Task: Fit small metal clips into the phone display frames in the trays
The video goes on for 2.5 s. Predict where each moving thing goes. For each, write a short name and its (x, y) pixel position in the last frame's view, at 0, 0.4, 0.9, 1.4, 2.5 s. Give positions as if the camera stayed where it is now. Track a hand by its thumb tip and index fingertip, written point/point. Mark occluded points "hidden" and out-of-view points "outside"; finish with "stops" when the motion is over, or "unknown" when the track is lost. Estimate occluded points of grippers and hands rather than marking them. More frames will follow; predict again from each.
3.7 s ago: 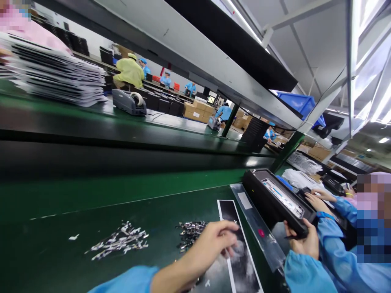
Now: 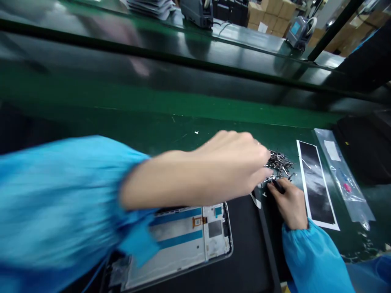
black tweezers: (278, 186) (298, 194) (305, 204) (261, 195) (290, 250)
small thin metal clip: hidden (272, 182) (276, 190) (251, 210) (234, 234)
left hand: (271, 168)/(265, 172) (264, 178)/(269, 185) (275, 181)/(278, 184) (249, 195)/(254, 201) (227, 249)/(230, 255)
right hand: (268, 183)/(271, 189) (275, 187)/(273, 190) (281, 191)/(277, 194) (253, 192)/(254, 189) (245, 233)/(241, 236)

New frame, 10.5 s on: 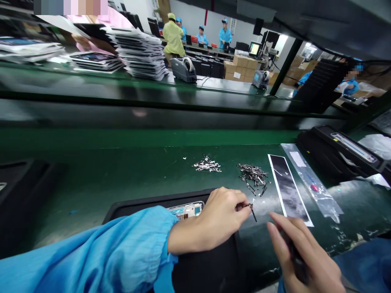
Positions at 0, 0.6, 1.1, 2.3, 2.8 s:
black tweezers: (296, 259) (282, 220) (274, 229) (261, 243) (254, 262)
small thin metal clip: (252, 212) (251, 221) (248, 220) (240, 215) (244, 217)
left hand: (247, 207)/(250, 215) (252, 216)/(255, 213) (245, 212)/(249, 220) (240, 209)/(242, 210) (247, 223)/(242, 231)
right hand: (270, 228)/(267, 213) (256, 215)/(256, 226) (254, 221)/(252, 233) (247, 228)/(243, 232) (252, 228)/(246, 228)

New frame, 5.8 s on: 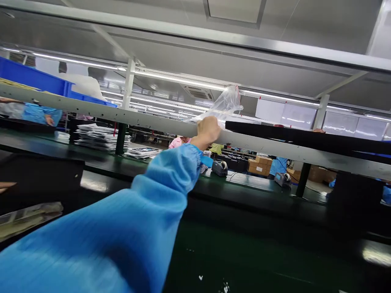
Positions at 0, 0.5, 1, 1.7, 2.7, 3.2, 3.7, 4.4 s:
clear plastic bag: (223, 106) (216, 118) (216, 118) hidden hidden hidden hidden hidden
left hand: (222, 124)/(218, 124) outside unknown

